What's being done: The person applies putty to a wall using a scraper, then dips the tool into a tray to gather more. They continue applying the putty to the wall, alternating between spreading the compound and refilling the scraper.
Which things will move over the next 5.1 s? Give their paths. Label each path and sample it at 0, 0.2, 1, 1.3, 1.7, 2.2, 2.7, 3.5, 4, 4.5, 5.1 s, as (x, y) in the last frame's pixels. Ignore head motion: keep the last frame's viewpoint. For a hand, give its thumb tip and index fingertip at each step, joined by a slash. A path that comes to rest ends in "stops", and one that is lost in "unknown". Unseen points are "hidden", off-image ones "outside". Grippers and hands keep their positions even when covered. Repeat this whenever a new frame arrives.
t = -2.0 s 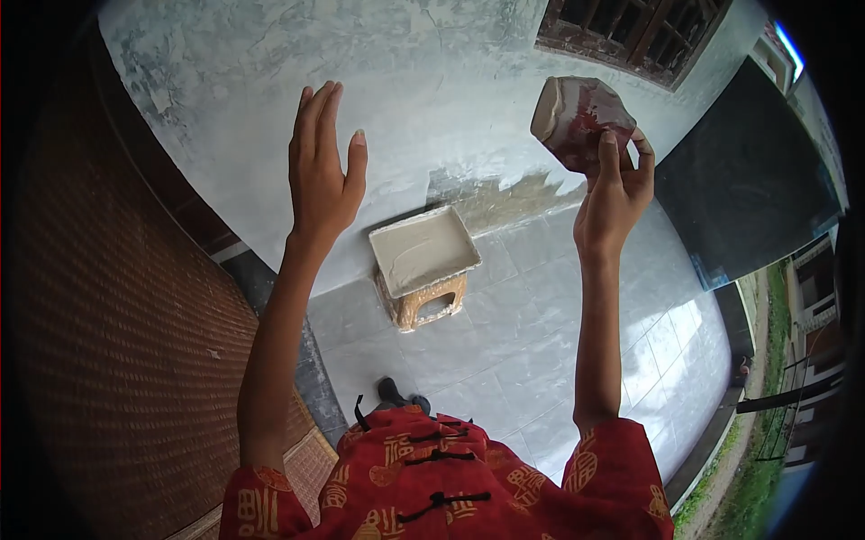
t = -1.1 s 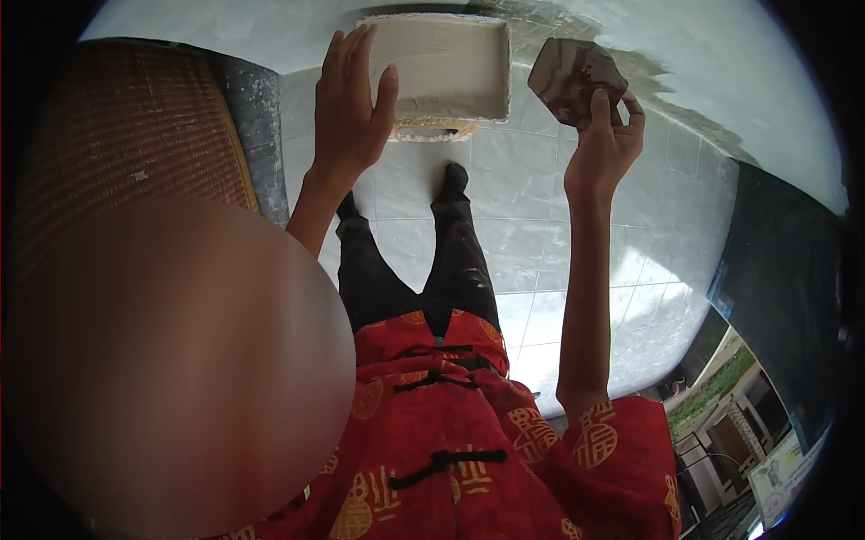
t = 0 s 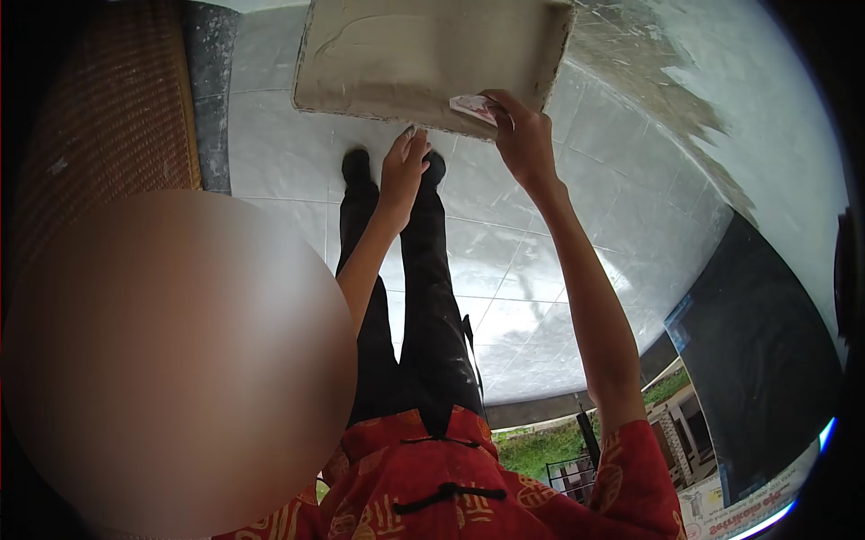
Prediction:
red plastic putty scraper: (476, 108) (471, 111) (461, 115) (484, 103) (548, 49) hidden hidden hidden hidden hidden hidden
left hand: (423, 129)/(417, 129) (427, 120)/(426, 124) (428, 122)/(428, 121) (429, 126)/(421, 122) (289, 112)/(238, 117) unknown
right hand: (494, 108)/(485, 93) (491, 110)/(479, 96) (479, 107)/(467, 95) (508, 92)/(495, 74) (603, 59)/(581, 37) unknown

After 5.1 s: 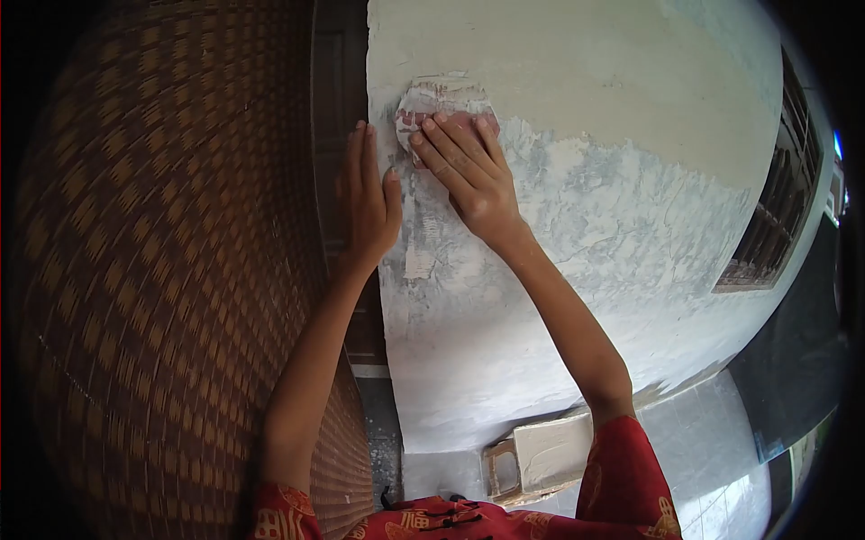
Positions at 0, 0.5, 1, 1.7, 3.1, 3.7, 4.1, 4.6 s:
red plastic putty scraper: (446, 121) (441, 121) (447, 188) (487, 83) (547, 96) (495, 67) (512, 58) (548, 49)
left hand: (391, 170)/(372, 126) (383, 174)/(368, 131) (382, 172)/(367, 127) (392, 152)/(380, 104) unknown
right hand: (434, 168)/(413, 141) (433, 167)/(411, 143) (455, 226)/(422, 201) (512, 79)/(528, 50) (572, 97)/(590, 74) (522, 64)/(536, 38) (541, 59)/(554, 34) (572, 49)/(584, 27)

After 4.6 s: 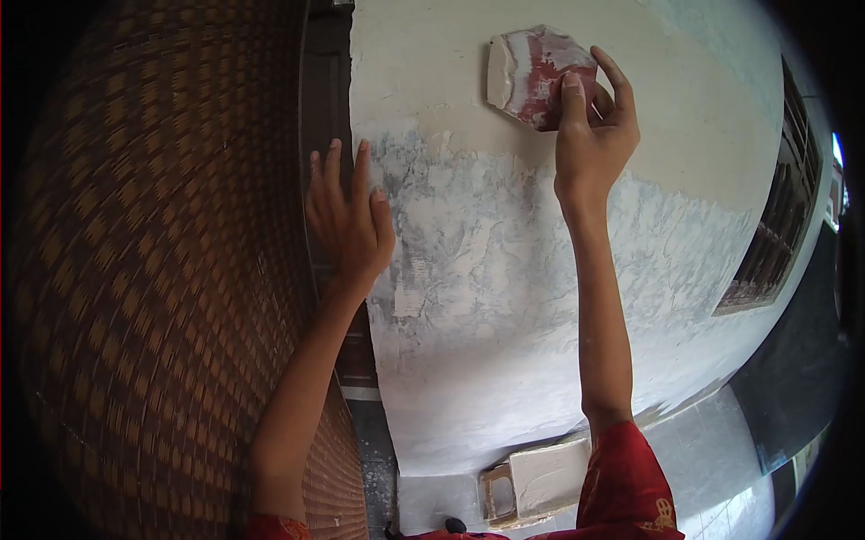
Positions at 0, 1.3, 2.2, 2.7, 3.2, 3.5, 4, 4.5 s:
red plastic putty scraper: (542, 78) (577, 113) (532, 73) (555, 101) (531, 87) (527, 73) (576, 83) (599, 111)
right hand: (567, 78)/(581, 52) (602, 117)/(618, 101) (563, 67)/(575, 41) (581, 98)/(594, 71) (559, 86)/(570, 59) (557, 67)/(569, 40) (607, 84)/(620, 67) (625, 114)/(642, 97)

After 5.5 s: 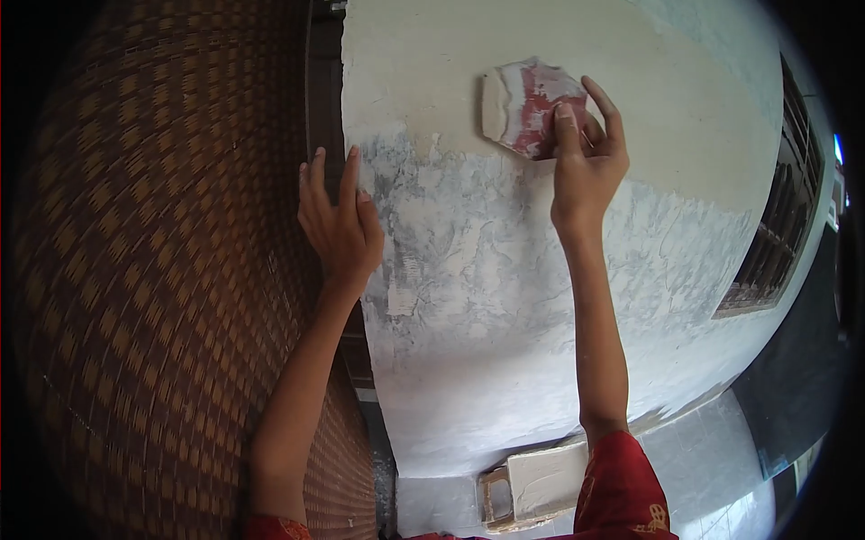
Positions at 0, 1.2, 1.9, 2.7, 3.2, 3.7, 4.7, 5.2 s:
red plastic putty scraper: (534, 108) (544, 106) (524, 144) (539, 127) (550, 141) (592, 148) (614, 152) (549, 106)
right hand: (563, 107)/(580, 82) (569, 107)/(587, 85) (547, 142)/(565, 117) (567, 128)/(585, 103) (575, 141)/(590, 117) (616, 152)/(635, 131) (639, 157)/(657, 140) (577, 106)/(597, 82)

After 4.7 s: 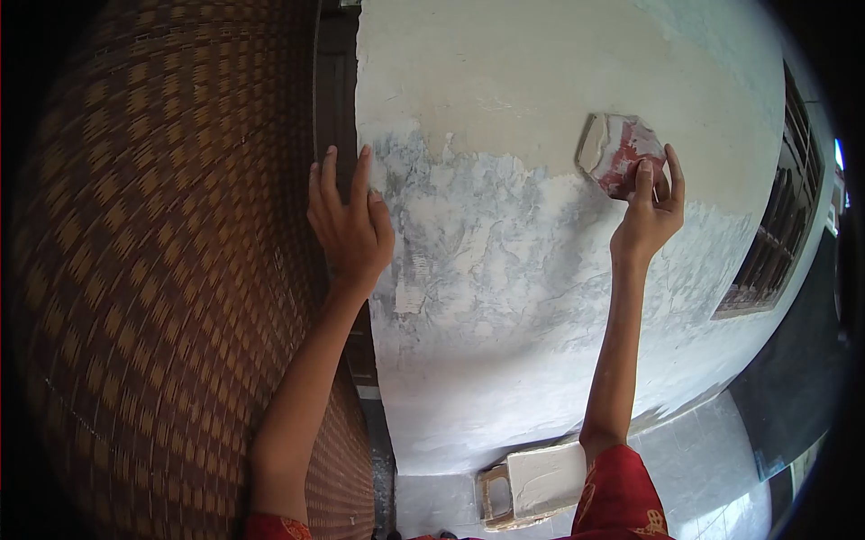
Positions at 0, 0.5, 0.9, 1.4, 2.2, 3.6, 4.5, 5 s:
red plastic putty scraper: (622, 155) (561, 110) (568, 126) (572, 159) (704, 392) (635, 497) (570, 489) (568, 491)
right hand: (646, 161)/(663, 145) (589, 111)/(609, 88) (598, 128)/(617, 108) (598, 162)/(618, 139) (720, 406)/(731, 385) (645, 495)/(641, 491) (573, 486)/(570, 482) (571, 487)/(567, 485)

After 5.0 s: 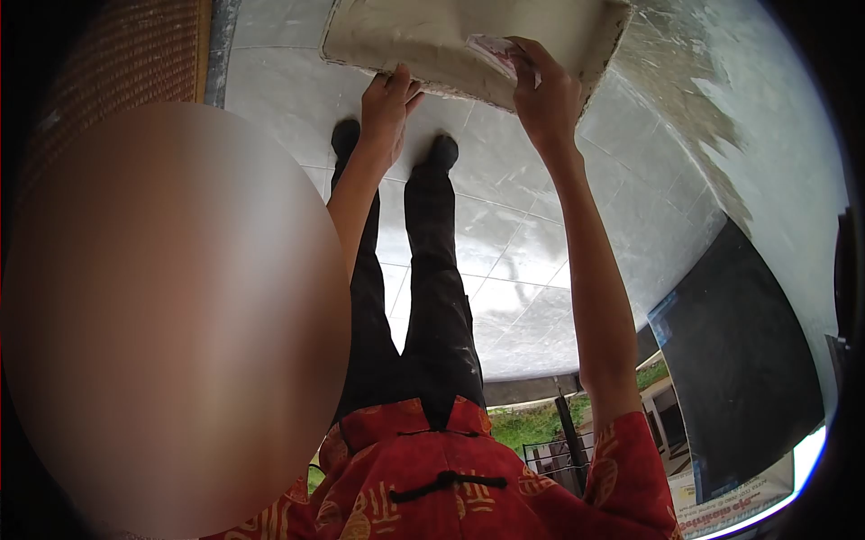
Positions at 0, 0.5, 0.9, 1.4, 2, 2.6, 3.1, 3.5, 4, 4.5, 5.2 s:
red plastic putty scraper: (501, 57) (476, 68) (473, 72) (476, 72) (616, 25) hidden hidden hidden hidden hidden hidden
left hand: (403, 62)/(409, 68) (407, 63)/(408, 67) (409, 62)/(409, 67) (404, 60)/(407, 66) (312, 33)/(286, 53) unknown
right hand: (517, 53)/(510, 41) (498, 73)/(485, 56) (493, 72)/(481, 55) (494, 65)/(482, 49) (676, 48)/(653, 11) unknown

